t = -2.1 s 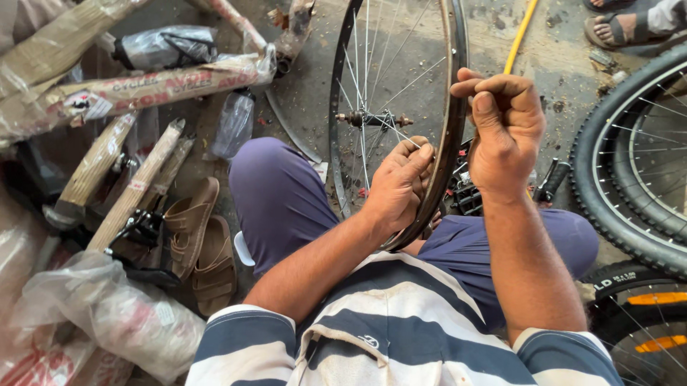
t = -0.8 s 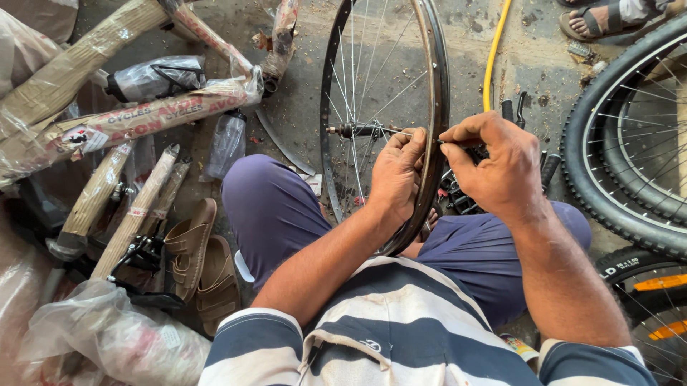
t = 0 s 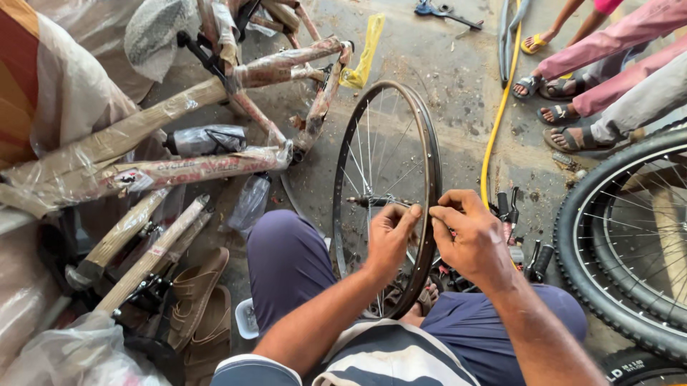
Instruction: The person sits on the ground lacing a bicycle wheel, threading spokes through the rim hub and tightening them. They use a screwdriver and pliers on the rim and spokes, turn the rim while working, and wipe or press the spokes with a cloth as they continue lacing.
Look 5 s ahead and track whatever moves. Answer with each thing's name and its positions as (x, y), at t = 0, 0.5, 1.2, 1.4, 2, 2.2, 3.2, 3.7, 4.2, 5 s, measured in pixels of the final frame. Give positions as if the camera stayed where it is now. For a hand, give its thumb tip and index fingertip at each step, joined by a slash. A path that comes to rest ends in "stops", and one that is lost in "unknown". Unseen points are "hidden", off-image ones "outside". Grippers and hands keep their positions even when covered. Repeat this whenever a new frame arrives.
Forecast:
spoked bicycle wheel without tyre: (383, 199) (376, 199) (378, 193) (378, 195) (378, 201) (379, 198) (374, 198) (371, 197) (372, 197) (328, 194)
left hand: (418, 207)/(416, 214) (413, 216)/(420, 210) (412, 210)/(425, 206) (410, 214)/(422, 209) (409, 216)/(423, 207) (407, 213)/(423, 205) (407, 212)/(420, 206) (402, 208)/(416, 204) (377, 219)/(368, 221) (365, 281)/(363, 280)
right hand: (434, 220)/(433, 207) (423, 218)/(422, 207) (420, 216)/(423, 205) (420, 221)/(424, 206) (420, 227)/(422, 207) (419, 226)/(421, 206) (417, 224)/(416, 205) (413, 219)/(412, 202) (413, 209)/(412, 195) (341, 227)/(333, 211)

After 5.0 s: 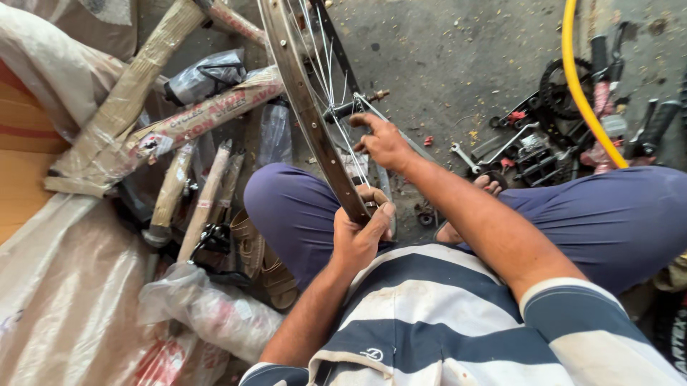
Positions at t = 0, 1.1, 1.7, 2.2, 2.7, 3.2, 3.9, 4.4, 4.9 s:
spoked bicycle wheel without tyre: (335, 107) (345, 99) (358, 99) (378, 103) (375, 95) (363, 50) (371, 84) (367, 106) (357, 110)
left hand: (389, 206)/(388, 205) (397, 195)/(397, 196) (402, 189)/(402, 186) (414, 191)/(411, 170) (401, 175)/(393, 149) (418, 154)/(400, 124) (428, 145)/(405, 93) (430, 156)/(401, 99) (409, 141)/(405, 95)
right hand: (366, 139)/(353, 122) (376, 117)/(372, 108) (378, 139)/(379, 133) (384, 151)/(374, 141) (512, 86)/(512, 84) (445, 150)/(441, 150) (448, 166)/(444, 159) (419, 121)/(414, 106) (402, 118)/(396, 102)

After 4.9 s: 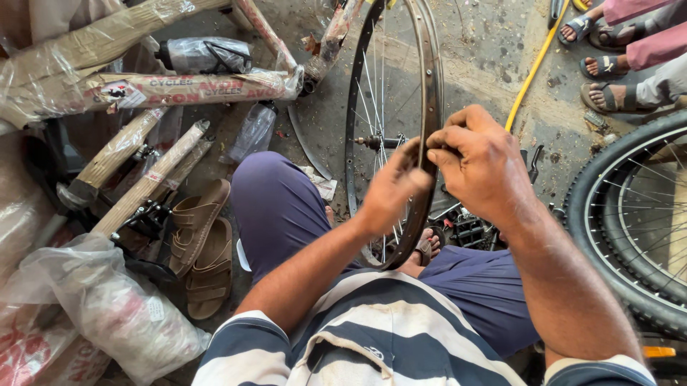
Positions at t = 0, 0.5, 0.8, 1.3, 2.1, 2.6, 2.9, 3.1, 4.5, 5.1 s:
spoked bicycle wheel without tyre: (391, 135) (390, 136) (392, 144) (410, 156) (421, 160) (420, 163) (409, 157) (411, 143) (411, 141) (415, 109)
left hand: (423, 175)/(426, 138) (420, 157)/(430, 151) (416, 160)/(424, 156) (406, 166)/(415, 155) (408, 168)/(417, 157) (403, 168)/(408, 160) (401, 161)/(412, 157) (402, 158)/(415, 148) (393, 156)/(404, 148) (404, 133)/(408, 147)
right hand: (433, 153)/(433, 139) (432, 156)/(431, 145) (429, 156)/(431, 147) (433, 164)/(434, 160) (440, 166)/(438, 165) (446, 177)/(445, 169) unknown

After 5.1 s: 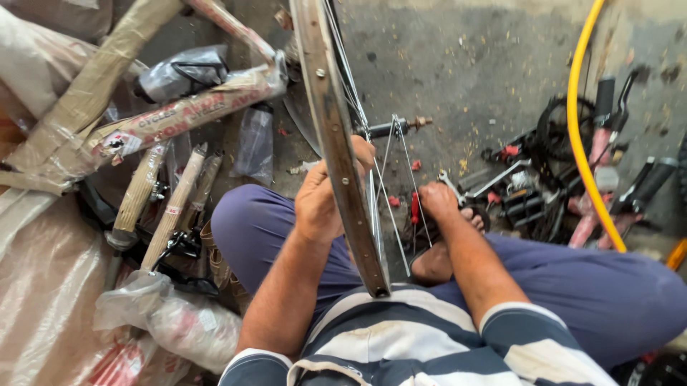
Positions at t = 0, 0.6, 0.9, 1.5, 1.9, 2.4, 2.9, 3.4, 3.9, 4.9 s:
spoked bicycle wheel without tyre: (360, 131) (344, 159) (334, 193) (356, 174) (361, 192) (390, 172) stops
left hand: (345, 173)/(361, 183) (363, 176)/(387, 153) (360, 173)/(370, 154) (410, 180)/(396, 160) (420, 252)/(429, 233) (433, 251)/(439, 234) (436, 250)/(444, 229) (429, 258)/(439, 230) (431, 245)/(439, 222) (418, 244)/(428, 217)
right hand: (418, 188)/(421, 192) (482, 113)/(483, 120) (304, 182)/(310, 173) (309, 203)/(331, 185) (364, 192)/(386, 180) (466, 275)/(463, 268) (444, 293)/(445, 289) (440, 287)/(441, 285) (440, 287)/(444, 281) (424, 288)/(432, 274)

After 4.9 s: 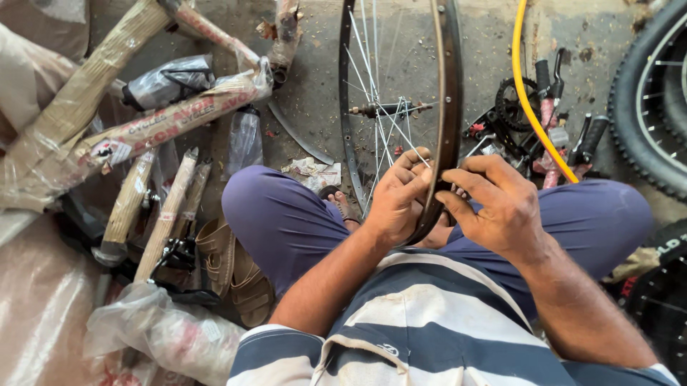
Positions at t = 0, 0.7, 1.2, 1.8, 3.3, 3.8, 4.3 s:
spoked bicycle wheel without tyre: (397, 109) (391, 107) (385, 105) (365, 104) hidden (399, 60) (401, 55)
left hand: (427, 170)/(430, 152) (413, 161)/(422, 152) (404, 163)/(411, 159) (389, 163)/(395, 157) unknown
right hand: (442, 193)/(449, 172) (449, 183)/(462, 155) (438, 119)/(438, 103) (396, 112)/(377, 99) (431, 111)/(438, 107) (394, 112)/(397, 90) (399, 107)/(403, 88)

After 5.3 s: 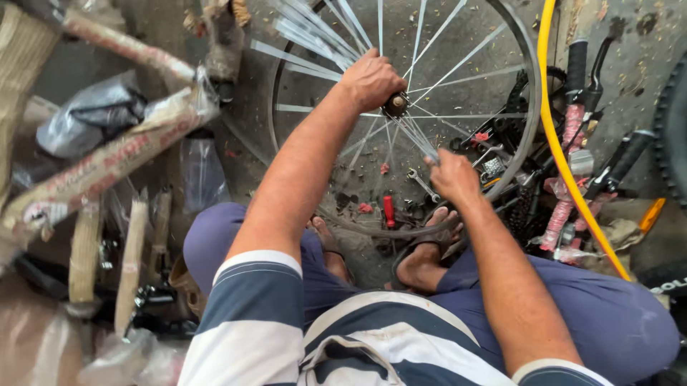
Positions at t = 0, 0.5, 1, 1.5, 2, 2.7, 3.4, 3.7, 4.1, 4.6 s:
spoked bicycle wheel without tyre: (399, 99) (377, 89) (374, 92) stops
left hand: (394, 91)/(391, 95) (380, 76)/(382, 72) (373, 143)/(356, 131) (359, 138)/(351, 132) (352, 140)/(344, 136) (350, 134)/(348, 136) (343, 133)/(342, 129) (343, 138)/(337, 133) (343, 140)/(336, 137) (351, 137)/(336, 125)
right hand: (432, 161)/(436, 160) (375, 158)/(383, 150) (339, 200)/(342, 188) (361, 109)/(366, 104) (350, 115)/(352, 111) (345, 120)/(354, 114) (377, 128)/(393, 116) (350, 120)/(351, 117) (343, 125)/(338, 120) (339, 125)/(343, 123)

